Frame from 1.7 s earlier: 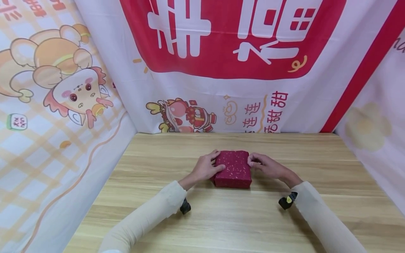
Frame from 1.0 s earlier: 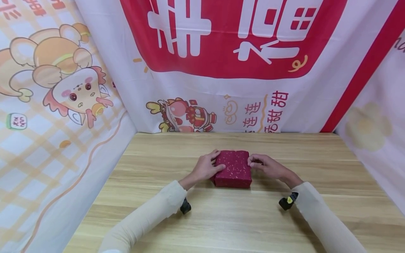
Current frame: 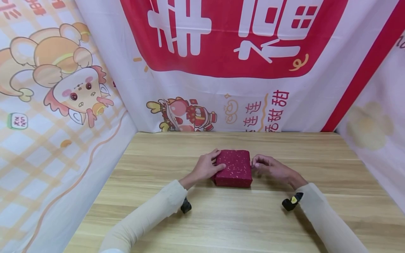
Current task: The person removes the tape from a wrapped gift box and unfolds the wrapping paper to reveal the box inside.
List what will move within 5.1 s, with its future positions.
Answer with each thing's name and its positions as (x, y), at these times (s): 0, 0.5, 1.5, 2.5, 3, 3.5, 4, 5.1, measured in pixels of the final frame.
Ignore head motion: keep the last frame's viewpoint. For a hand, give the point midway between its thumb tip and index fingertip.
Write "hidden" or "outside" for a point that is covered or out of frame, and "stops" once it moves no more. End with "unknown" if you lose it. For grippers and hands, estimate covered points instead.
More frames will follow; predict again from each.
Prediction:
left hand: (220, 157) (220, 157) (217, 161) (211, 168) (213, 176) (212, 175) (208, 176) (206, 179)
right hand: (251, 165) (253, 162) (249, 163) (250, 172) (249, 174) (249, 176) (251, 175) (253, 177)

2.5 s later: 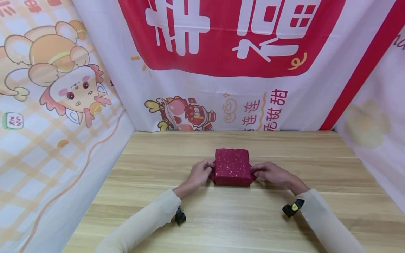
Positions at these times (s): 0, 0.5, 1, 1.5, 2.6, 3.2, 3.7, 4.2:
red speckled wrapping paper: (232, 167) (232, 167) (233, 167) (233, 167) (235, 169) (235, 172) (236, 183) (233, 183)
left hand: (210, 167) (212, 175) (211, 174) (207, 175) (205, 179) (208, 181) (210, 192) (203, 188)
right hand: (248, 171) (248, 173) (248, 175) (250, 174) (251, 176) (250, 183) (256, 183) (255, 184)

